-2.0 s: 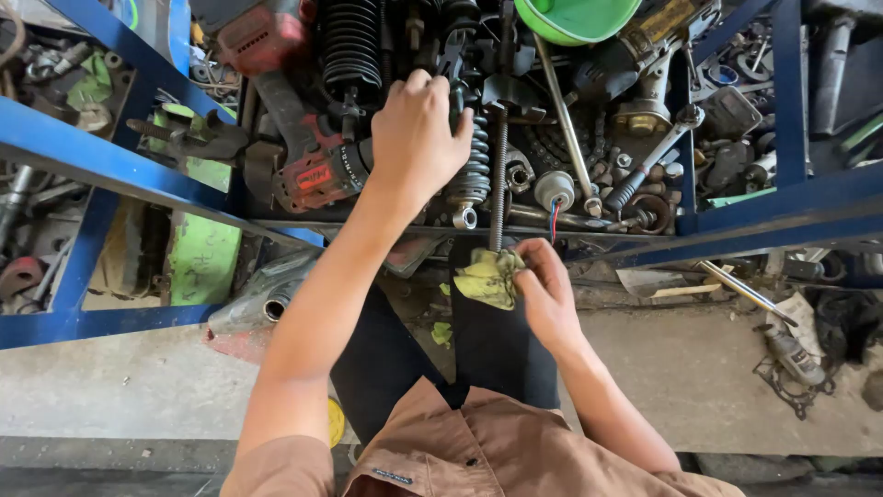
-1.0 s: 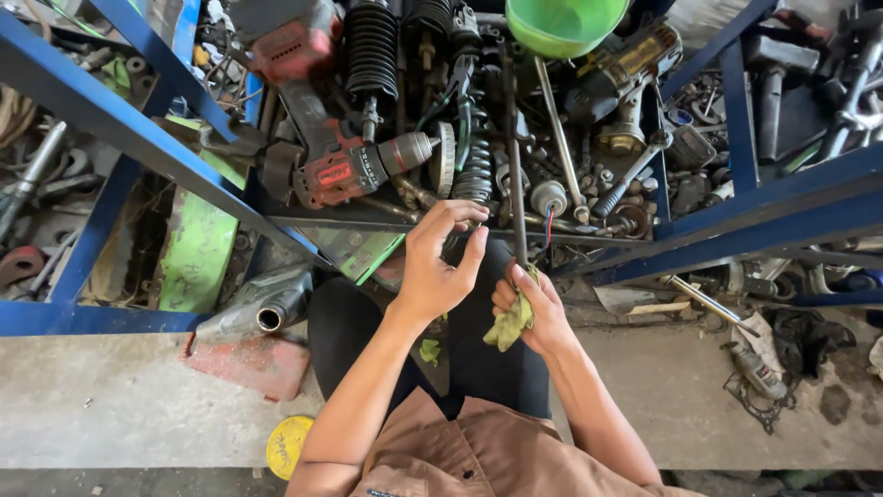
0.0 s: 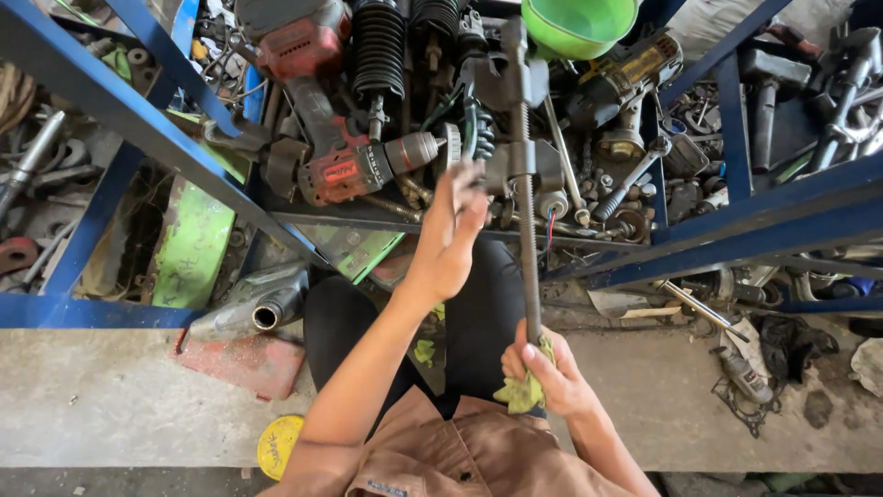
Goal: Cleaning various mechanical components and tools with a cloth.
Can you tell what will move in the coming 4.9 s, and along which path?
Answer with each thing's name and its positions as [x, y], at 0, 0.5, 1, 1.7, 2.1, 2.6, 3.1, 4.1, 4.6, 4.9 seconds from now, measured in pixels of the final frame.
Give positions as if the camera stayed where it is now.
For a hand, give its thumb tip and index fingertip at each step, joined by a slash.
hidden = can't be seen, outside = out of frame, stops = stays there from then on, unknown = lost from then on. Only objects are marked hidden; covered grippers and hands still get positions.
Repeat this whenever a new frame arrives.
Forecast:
yellow-green cloth rag: [523, 391] [452, 429] [427, 421] [395, 273] [412, 344] [420, 339] [419, 300] [445, 367] [426, 259] [390, 273]
threaded steel spring compressor: [524, 186] [358, 246] [332, 245] [367, 258] [364, 257] [368, 269] [376, 259] [374, 240] [393, 278] [381, 282]
left hand: [483, 202]/[474, 166] [335, 202]/[352, 176] [300, 198]/[313, 174] [329, 201]/[343, 184] [339, 220]/[349, 201] [342, 228]/[352, 208] [353, 233]/[366, 198] [367, 246]/[381, 207] [388, 263]/[404, 240] [359, 246]/[381, 247]
right hand: [526, 350]/[527, 359] [438, 399]/[436, 405] [427, 339]/[408, 395] [405, 277]/[381, 249] [442, 371]/[405, 365] [452, 346]/[438, 341] [422, 273]/[401, 270] [448, 377]/[437, 375] [446, 271]/[442, 251] [410, 302]/[405, 288]

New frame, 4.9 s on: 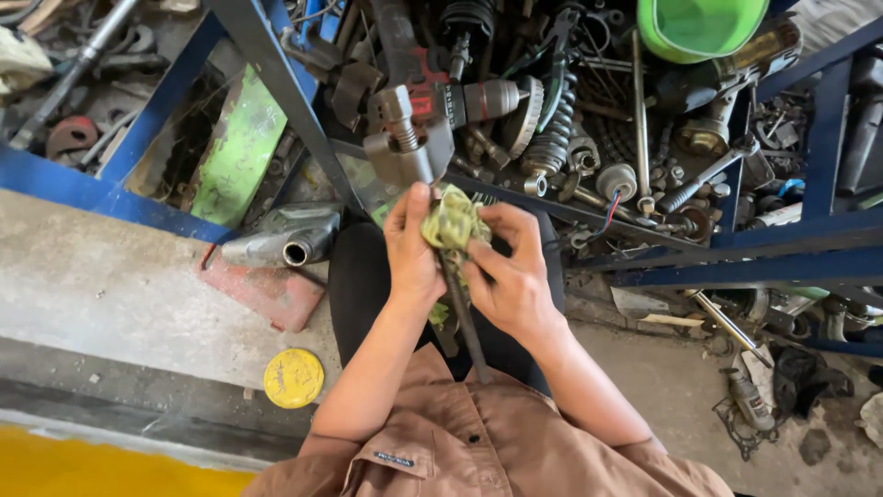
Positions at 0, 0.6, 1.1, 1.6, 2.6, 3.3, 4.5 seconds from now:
yellow-green cloth rag: [454, 224] [454, 216] [463, 235] [453, 234] [499, 214] [486, 228] [452, 213]
threaded steel spring compressor: [436, 232] [432, 228] [433, 230] [432, 248] [428, 249] [420, 244] [421, 206]
left hand: [418, 192]/[438, 198] [409, 187]/[428, 203] [412, 185]/[423, 209] [404, 187]/[427, 192] [416, 204]/[440, 214] [418, 205]/[416, 232] [414, 211]/[422, 223]
right hand: [467, 258]/[468, 242] [478, 253]/[455, 235] [493, 255]/[469, 244] [474, 252]/[460, 244] [501, 219]/[491, 190] [489, 248]/[479, 232] [469, 234]/[461, 206]

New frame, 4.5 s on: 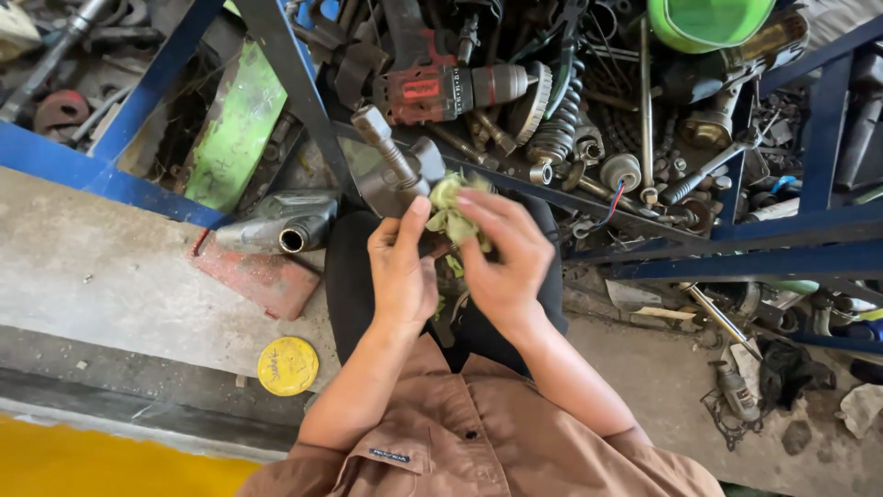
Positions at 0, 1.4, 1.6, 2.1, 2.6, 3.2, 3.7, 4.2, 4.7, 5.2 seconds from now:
yellow-green cloth rag: [453, 207] [456, 192] [452, 211] [462, 166] [525, 158] [415, 201] [400, 245] [467, 238] [502, 182] [455, 209]
threaded steel spring compressor: [421, 200] [437, 249] [429, 250] [422, 247] [415, 232] [426, 232] [417, 204] [420, 250] [406, 259] [407, 267]
left hand: [413, 206]/[421, 217] [425, 221]/[432, 227] [416, 218]/[428, 224] [411, 220]/[423, 215] [411, 231]/[416, 220] [438, 237]/[421, 220] [411, 234]/[389, 218] [415, 263]/[420, 237] [390, 237]/[424, 218] [361, 216]/[424, 248]
right hand: [469, 229]/[461, 200] [476, 193]/[459, 170] [463, 216]/[452, 196] [479, 171]/[460, 138] [526, 167]/[529, 159] [431, 219]/[408, 180] [416, 273]/[397, 251] [460, 232]/[453, 207] [544, 186]/[499, 202] [475, 203]/[471, 177]

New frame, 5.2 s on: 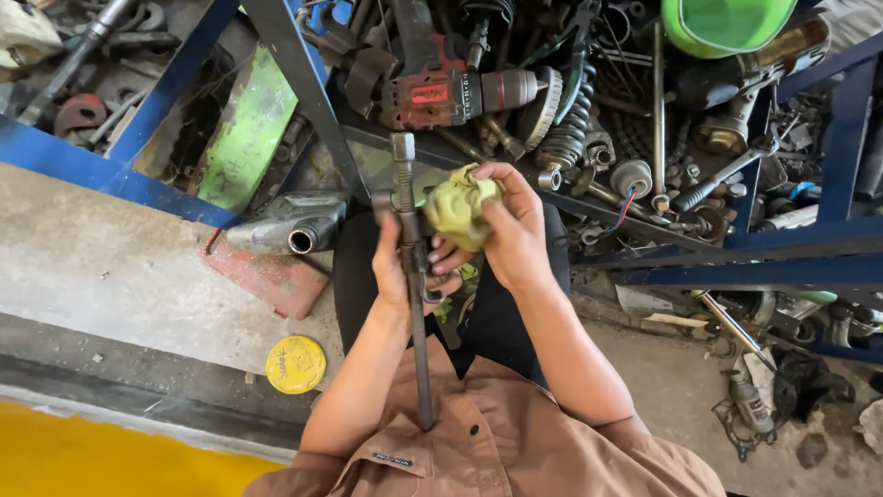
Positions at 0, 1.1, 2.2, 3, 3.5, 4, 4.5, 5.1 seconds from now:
yellow-green cloth rag: [461, 207] [465, 194] [482, 168] [477, 162] [469, 172] [453, 225] [500, 163] [534, 201]
threaded steel spring compressor: [413, 265] [424, 267] [451, 283] [441, 283] [433, 274] [442, 286] [435, 276] [401, 263]
left hand: [367, 213]/[429, 246] [398, 218]/[448, 251] [441, 235]/[470, 256] [445, 234]/[468, 255] [431, 217]/[463, 235] [446, 237]/[471, 246] [432, 221]/[458, 254] [378, 212]/[418, 221]
right hand: [481, 202]/[477, 175] [462, 196]/[454, 189] [469, 179]/[454, 170] [478, 153]/[492, 184] [481, 168]/[475, 143] [466, 245]/[455, 227] [536, 154]/[543, 147] [548, 218]/[530, 168]

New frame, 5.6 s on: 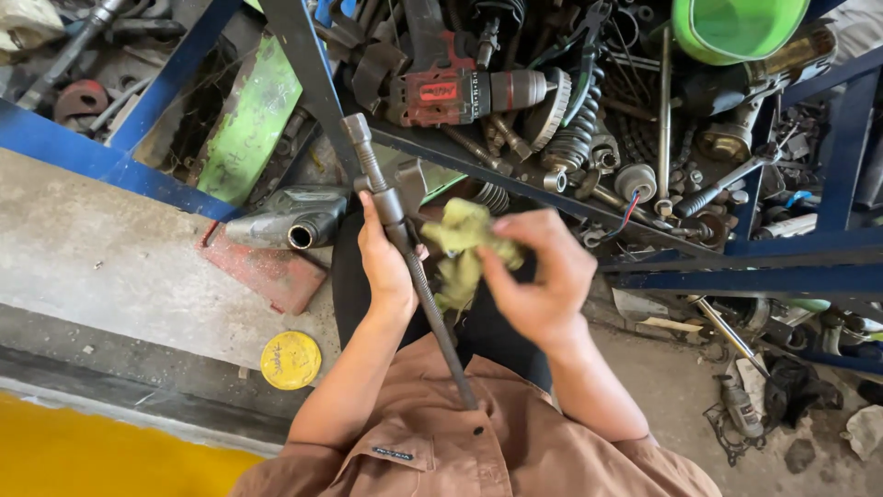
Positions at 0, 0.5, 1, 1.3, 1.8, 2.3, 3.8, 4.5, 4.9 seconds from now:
yellow-green cloth rag: [466, 244] [434, 295] [516, 233] [528, 233] [500, 225] [552, 180] [506, 204] [481, 219] [489, 238]
threaded steel spring compressor: [407, 251] [417, 237] [491, 226] [531, 237] [568, 214] [468, 183] [493, 200] [463, 175] [498, 174]
left hand: [361, 199]/[400, 212] [361, 197]/[396, 195] [283, 213]/[358, 191] [394, 272]/[393, 224] [443, 280]/[434, 294] [448, 274]/[460, 304] [437, 308]/[436, 332] [431, 288]/[435, 328] [445, 287]/[447, 320]
right hand: [485, 244]/[502, 227] [448, 277]/[441, 275] [524, 252]/[539, 234] [570, 241]/[557, 217] [535, 250]/[508, 234] [604, 121]/[616, 101] [523, 222]/[502, 188] [465, 236]/[493, 199] [462, 249]/[457, 222]

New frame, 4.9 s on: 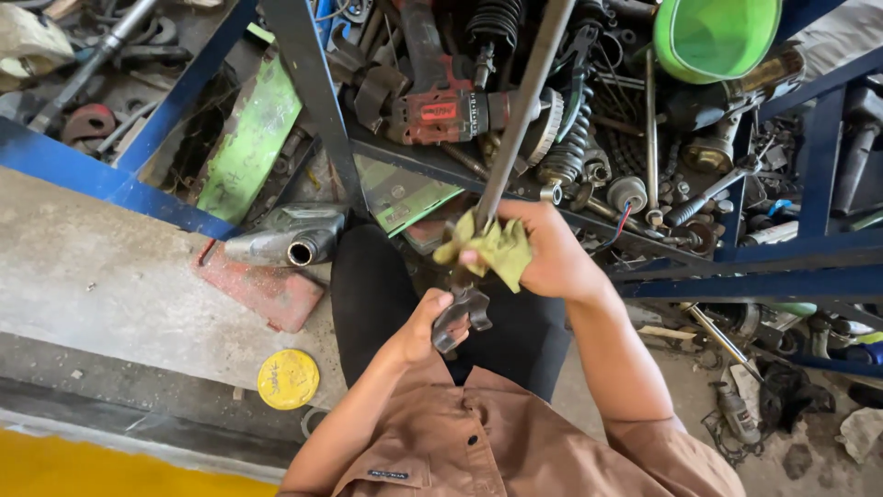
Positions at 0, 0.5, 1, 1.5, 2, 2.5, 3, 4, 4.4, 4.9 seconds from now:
yellow-green cloth rag: [490, 247] [529, 234] [618, 136] [632, 135] [715, 117] [567, 136] [613, 153] [623, 197] [680, 138] hidden
threaded steel spring compressor: [495, 186] [526, 188] [552, 202] [540, 210] [582, 225] [524, 205] [545, 212] [551, 239] [545, 230] [511, 193]
left hand: [446, 297]/[447, 330] [455, 301]/[450, 333] [467, 309]/[463, 340] [468, 306]/[463, 340] [477, 318]/[466, 348] [466, 293]/[458, 334] [463, 306]/[450, 343] [456, 318]/[440, 351] [446, 320]/[429, 349] [430, 303]/[416, 339]
right hand: [464, 258]/[458, 232] [495, 227]/[472, 213] [647, 119]/[657, 77] [650, 94]/[585, 135] [760, 134]/[710, 103] [637, 104]/[542, 118] [655, 102]/[589, 130] [683, 142]/[615, 172] [687, 136]/[681, 126] [471, 261]/[473, 251]

